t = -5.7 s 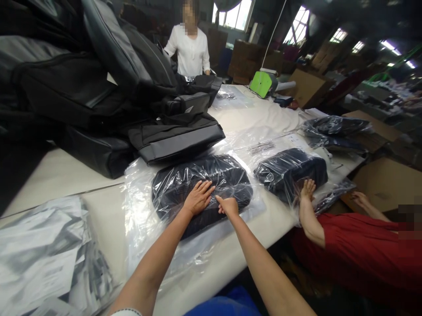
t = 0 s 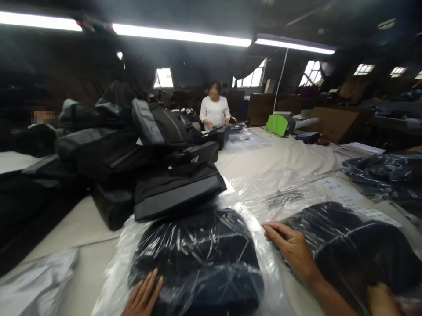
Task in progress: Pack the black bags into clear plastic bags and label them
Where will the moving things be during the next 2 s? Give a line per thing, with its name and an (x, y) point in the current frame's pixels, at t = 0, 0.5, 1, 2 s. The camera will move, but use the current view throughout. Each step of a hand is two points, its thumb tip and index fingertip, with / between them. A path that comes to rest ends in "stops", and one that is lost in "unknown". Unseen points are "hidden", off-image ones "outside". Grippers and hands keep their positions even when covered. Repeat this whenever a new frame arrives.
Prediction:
left hand: (157, 307)/(168, 274) outside/(157, 280) outside/(157, 280) outside/(157, 280)
right hand: (265, 227)/(262, 225) (151, 284)/(158, 282) (163, 279)/(166, 283) (168, 277)/(165, 297)

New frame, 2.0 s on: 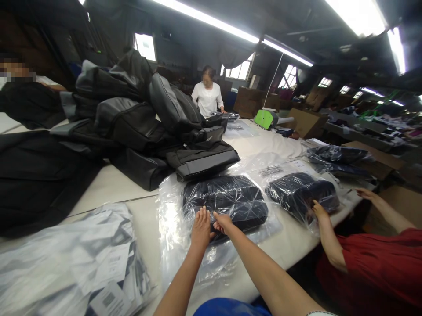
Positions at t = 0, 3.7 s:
black bag in clear plastic wrap: (226, 204) (235, 242)
left hand: (211, 231)/(210, 211) (178, 231)/(185, 234)

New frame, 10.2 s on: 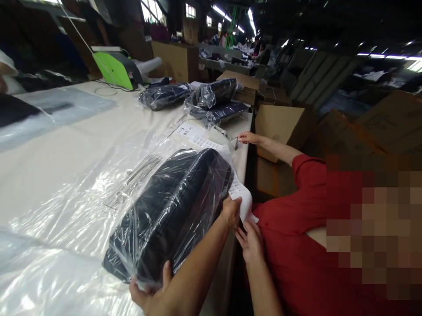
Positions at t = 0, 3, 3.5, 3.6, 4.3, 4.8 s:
small white sticker label: hidden (253, 202) outside hidden hidden hidden
right hand: (244, 222)/(247, 217) (259, 205)/(258, 202) outside unknown

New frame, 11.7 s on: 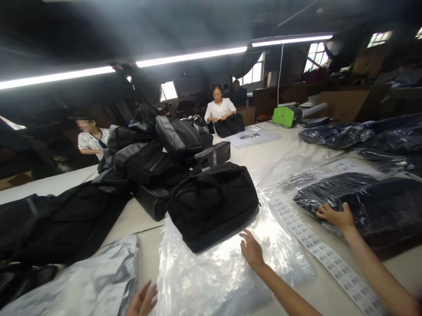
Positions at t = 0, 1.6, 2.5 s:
black bag with grey panel and handles: (214, 205) (228, 290) (221, 286)
left hand: (151, 267)/(148, 263) outside/(266, 302) (203, 302)/(195, 289)
right hand: (245, 242)/(239, 235) (202, 259)/(192, 249) (198, 254)/(204, 260)

